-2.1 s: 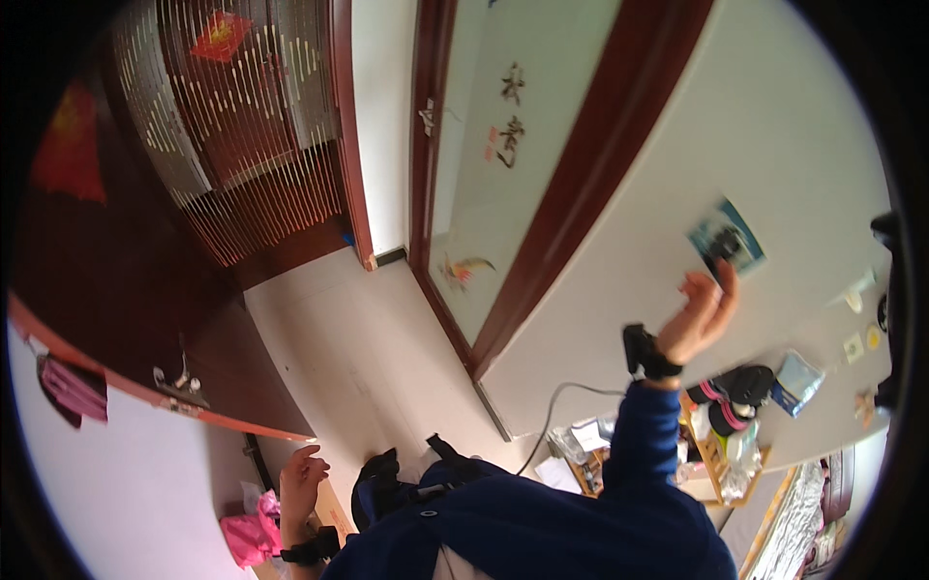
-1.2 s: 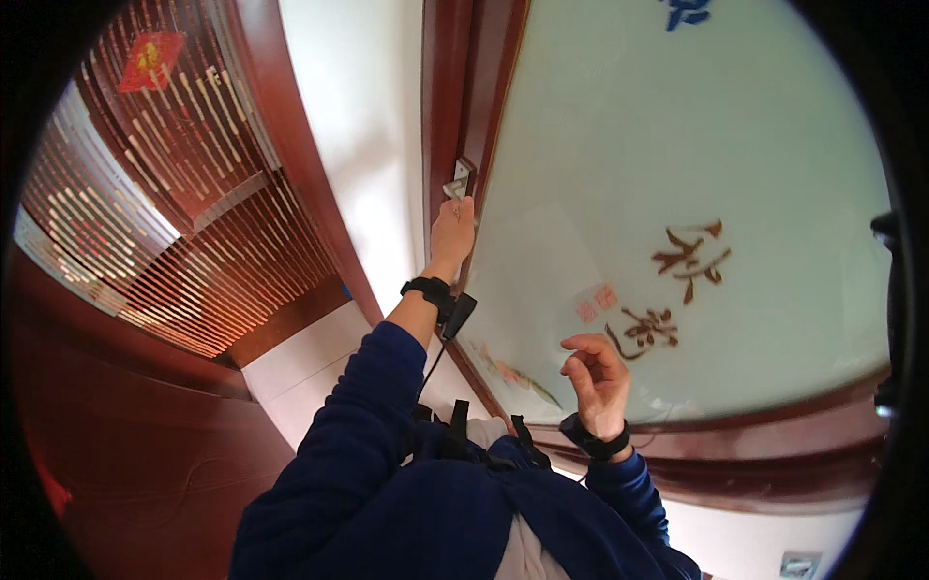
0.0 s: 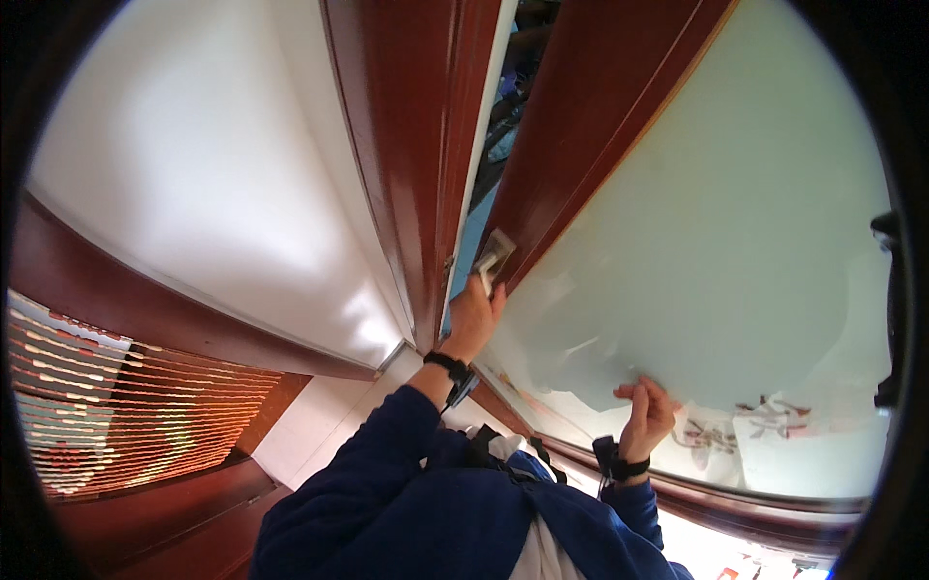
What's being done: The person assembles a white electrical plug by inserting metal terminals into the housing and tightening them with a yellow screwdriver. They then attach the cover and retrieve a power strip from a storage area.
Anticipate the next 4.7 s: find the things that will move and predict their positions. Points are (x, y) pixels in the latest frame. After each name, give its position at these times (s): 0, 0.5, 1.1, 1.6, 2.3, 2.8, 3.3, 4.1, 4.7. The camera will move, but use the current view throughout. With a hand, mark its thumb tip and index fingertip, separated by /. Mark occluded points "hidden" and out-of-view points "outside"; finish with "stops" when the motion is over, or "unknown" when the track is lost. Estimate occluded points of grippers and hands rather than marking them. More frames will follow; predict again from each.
wooden door with frosted glass panel: (682, 319) (711, 315) (733, 337) (658, 32) stops
white power strip with blue sockets and cord: hidden (613, 86) (613, 86) (613, 86) (613, 86) (613, 86) (613, 86) (617, 84) (639, 26)
left hand: (502, 290)/(484, 283) (578, 251)/(566, 240) (583, 251)/(578, 248) (466, 126)/(463, 138) (554, 111)/(547, 116) (607, 104)/(601, 107) (618, 72)/(617, 74) (613, 87)/(609, 84) (643, 34)/(640, 32)
right hand: (641, 390)/(640, 380) (628, 348)/(632, 337) (595, 313)/(617, 294) (587, 347)/(614, 351) (601, 235)/(616, 244) (600, 198)/(611, 212) (571, 185)/(574, 204) (552, 174)/(548, 191) (558, 192)/(557, 212)

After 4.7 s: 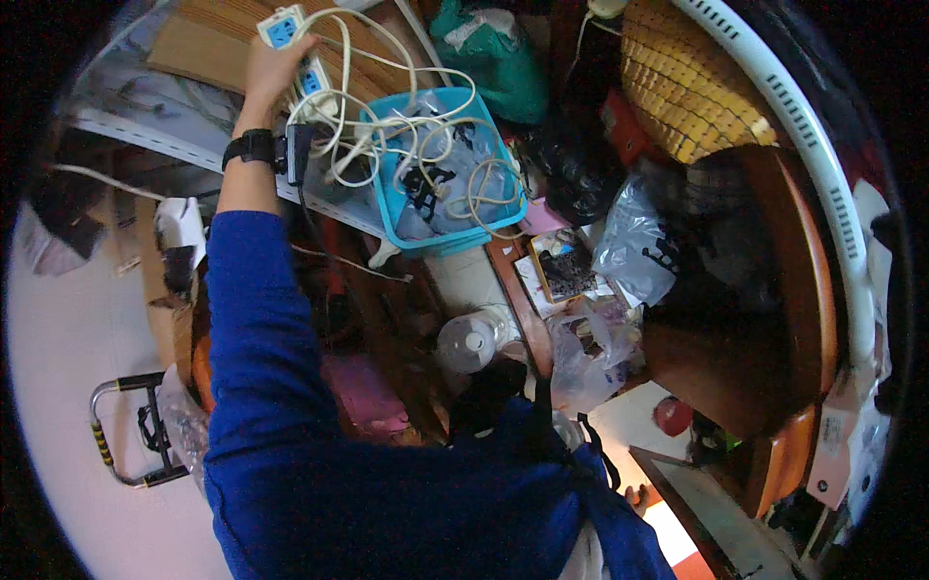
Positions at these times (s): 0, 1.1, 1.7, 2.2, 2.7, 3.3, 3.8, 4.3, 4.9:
white power strip with blue sockets and cord: (300, 61) hidden outside outside hidden hidden outside outside outside
short white cord with plug: hidden (453, 72) (696, 250) (734, 336) (659, 210) hidden hidden hidden hidden
right hand: (629, 489)/(640, 487) (605, 241)/(595, 225) (727, 312)/(694, 287) (743, 361)/(730, 353) (672, 230)/(655, 217) (580, 242)/(562, 229) outside/(701, 563) outside outside

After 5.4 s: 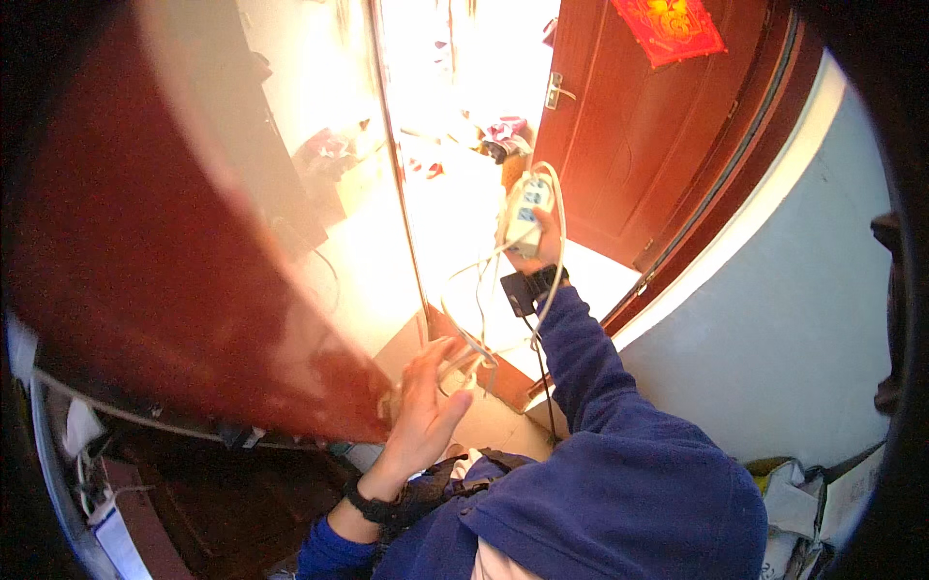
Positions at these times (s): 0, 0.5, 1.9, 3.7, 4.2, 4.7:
wooden door with frosted glass panel: (261, 188) (247, 375) (368, 475) hidden hidden hidden
white power strip with blue sockets and cord: (530, 210) (528, 208) (379, 103) (262, 86) (269, 117) (216, 53)
left hand: (469, 397)/(449, 350) (442, 534)/(394, 502) (549, 568)/(549, 574) (308, 151)/(302, 155) (273, 132)/(274, 137) (210, 122)/(215, 119)
right hand: (537, 212)/(518, 200) (536, 200)/(518, 191) (391, 103)/(353, 111) (247, 47)/(240, 52) unknown

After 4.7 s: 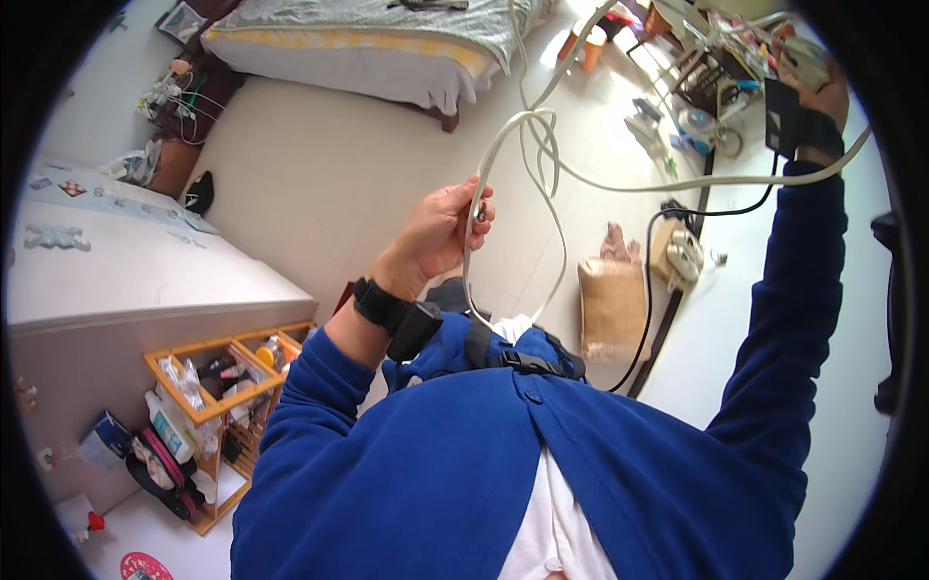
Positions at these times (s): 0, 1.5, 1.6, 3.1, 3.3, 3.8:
white power strip with blue sockets and cord: (803, 61) outside outside outside outside outside
left hand: (469, 178)/(484, 194) outside outside outside outside outside

